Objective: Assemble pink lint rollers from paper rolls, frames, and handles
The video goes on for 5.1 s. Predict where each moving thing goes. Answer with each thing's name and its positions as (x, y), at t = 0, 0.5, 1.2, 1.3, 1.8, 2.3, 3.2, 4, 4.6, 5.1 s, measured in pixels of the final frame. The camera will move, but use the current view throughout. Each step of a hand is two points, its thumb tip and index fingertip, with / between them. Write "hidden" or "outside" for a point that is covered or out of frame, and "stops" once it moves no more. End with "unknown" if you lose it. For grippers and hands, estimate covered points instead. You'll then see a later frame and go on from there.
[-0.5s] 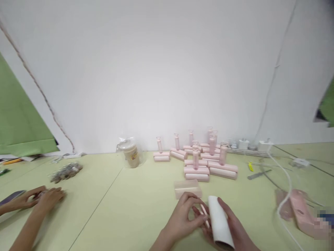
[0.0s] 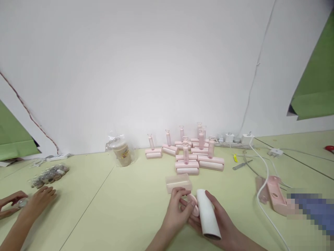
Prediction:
white paper roll: (208, 214) (205, 222) (204, 222) (204, 221) (212, 235) (212, 235) (185, 196) (196, 209) (189, 213) (176, 206)
round pink end cap: hidden hidden hidden hidden hidden hidden (210, 193) (205, 216) (187, 219) (175, 221)
left hand: (192, 202)/(191, 194) (192, 213)/(193, 200) (194, 214)/(194, 194) (194, 213)/(193, 192) (196, 203)/(200, 197) (193, 202)/(201, 201) (174, 185)/(182, 185) (187, 199)/(199, 201) unknown
right hand: (198, 192)/(189, 197) (196, 198)/(188, 206) (198, 199)/(189, 212) (197, 199)/(189, 211) (194, 202)/(193, 232) (198, 200)/(197, 229) (204, 193)/(200, 194) (202, 209)/(194, 199) (179, 240)/(172, 232) (273, 190)/(276, 197)

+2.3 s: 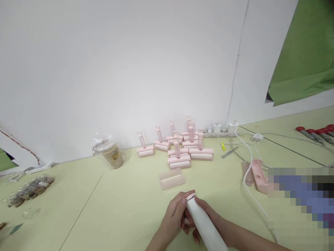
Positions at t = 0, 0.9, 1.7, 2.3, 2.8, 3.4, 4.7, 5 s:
white paper roll: (206, 226) (179, 190) (192, 200) (186, 207) (172, 201) (168, 199) (178, 209) (181, 210)
round pink end cap: hidden (202, 186) (198, 209) (182, 214) (171, 217) (169, 218) (176, 225) (178, 228)
pink roller frame: (260, 176) (260, 176) (260, 176) (260, 176) (260, 175) (276, 155) (189, 215) (192, 215)
left hand: (187, 196)/(194, 193) (167, 182)/(175, 181) (181, 193)/(193, 194) unknown
right hand: (192, 193)/(192, 222) (196, 187)/(193, 187) (195, 203)/(187, 193) (174, 237)/(168, 230) (258, 173)/(261, 179) (262, 149)/(269, 146) (185, 189)/(185, 182) (186, 189)/(187, 183)

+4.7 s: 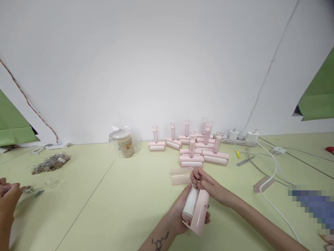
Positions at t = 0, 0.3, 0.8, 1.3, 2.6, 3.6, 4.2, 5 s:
white paper roll: (190, 204) (193, 205) (197, 208) (211, 234) (204, 186) (203, 205) (204, 205) (205, 207)
translucent pink roller cover: (181, 176) (181, 176) (181, 176) (181, 176) (183, 183) (203, 208) stops
pink roller frame: (200, 211) (203, 212) (204, 228) outside (205, 177) (201, 196) (203, 196) (205, 198)
translucent pink handle tube: (264, 183) (264, 183) (264, 183) (264, 183) (264, 183) (264, 183) (330, 187) (208, 191)
left hand: (190, 182)/(206, 200) (195, 186)/(204, 197) (214, 224)/(202, 196) outside/(223, 226) (181, 190)/(176, 178) (189, 210)/(186, 190) (191, 209)/(188, 190) (194, 212)/(189, 192)
right hand: (199, 186)/(200, 180) (201, 187)/(202, 181) (217, 204)/(216, 201) (233, 239)/(234, 244) (209, 180)/(203, 171) (293, 182)/(276, 178) (328, 183)/(325, 186) (211, 193)/(211, 195)

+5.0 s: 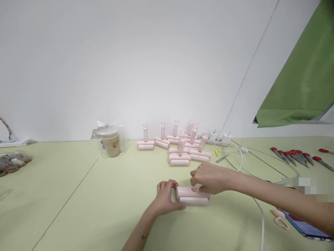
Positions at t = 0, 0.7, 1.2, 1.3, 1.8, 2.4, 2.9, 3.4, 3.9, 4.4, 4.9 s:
white paper roll: (194, 201) (192, 200) (189, 198) (189, 199) (189, 200) (194, 207) (192, 206) (200, 211) (201, 211) stops
translucent pink roller cover: (194, 204) (191, 202) (187, 200) (188, 200) (187, 202) (194, 210) (193, 209) (201, 215) (202, 215) (201, 212) (203, 211)
pink roller frame: (193, 193) (194, 194) (196, 199) (196, 198) (195, 201) (195, 198) (190, 198) (200, 203) (202, 203) stops
pink handle cap with loop: (281, 219) (281, 219) (281, 219) (281, 219) (281, 219) (281, 219) (281, 219) (274, 217) (207, 174) (200, 175) (203, 177)
left hand: (184, 207)/(178, 189) (181, 200)/(182, 178) (183, 172)/(190, 181) (184, 169)/(189, 178) (187, 168)/(193, 178) (185, 203)/(181, 185) (185, 209)/(175, 192) (215, 187)/(210, 176) (198, 174)/(210, 189) (188, 170)/(202, 189) (212, 180)/(203, 187)

